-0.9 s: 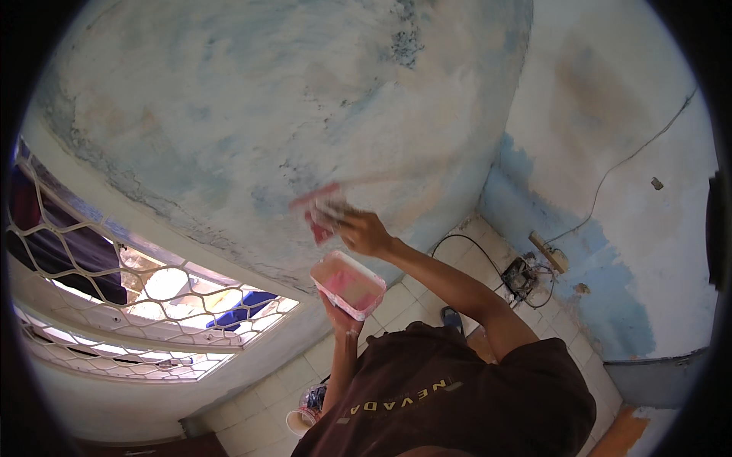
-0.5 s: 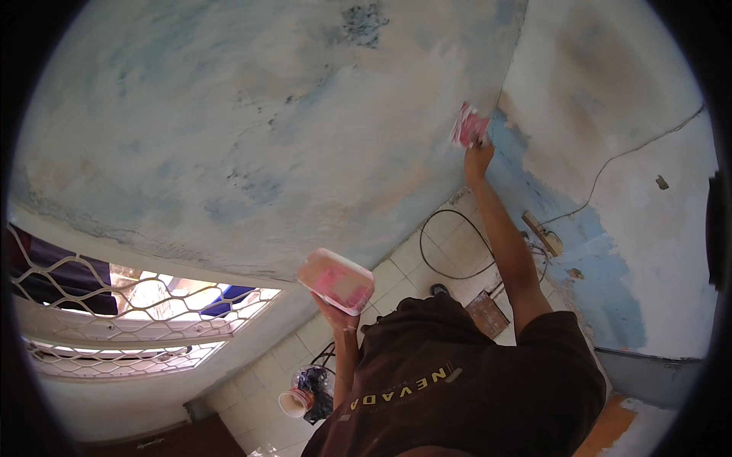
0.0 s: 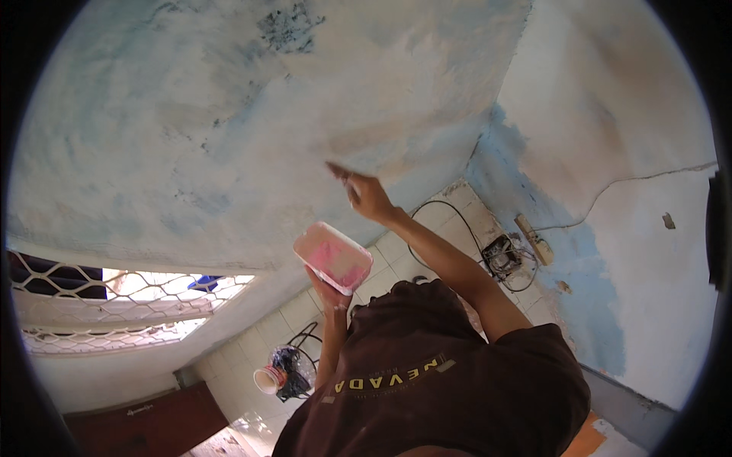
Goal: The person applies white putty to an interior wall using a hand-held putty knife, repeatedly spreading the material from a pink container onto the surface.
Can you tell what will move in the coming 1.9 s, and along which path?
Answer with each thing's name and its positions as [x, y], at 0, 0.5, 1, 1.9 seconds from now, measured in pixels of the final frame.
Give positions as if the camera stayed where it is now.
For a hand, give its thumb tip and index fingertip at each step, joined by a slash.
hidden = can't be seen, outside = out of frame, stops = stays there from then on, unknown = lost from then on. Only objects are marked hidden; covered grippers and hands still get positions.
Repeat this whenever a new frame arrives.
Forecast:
pink putty knife: [337, 170] [447, 96] [414, 192] [405, 130]
pink rectangular putty container: [333, 257] [350, 254] [345, 275] [348, 271]
left hand: [307, 261]/[325, 244] [322, 259]/[340, 240] [320, 281]/[338, 262] [319, 277]/[337, 258]
right hand: [353, 177]/[345, 163] [437, 109]/[439, 100] [411, 191]/[411, 193] [389, 137]/[403, 122]

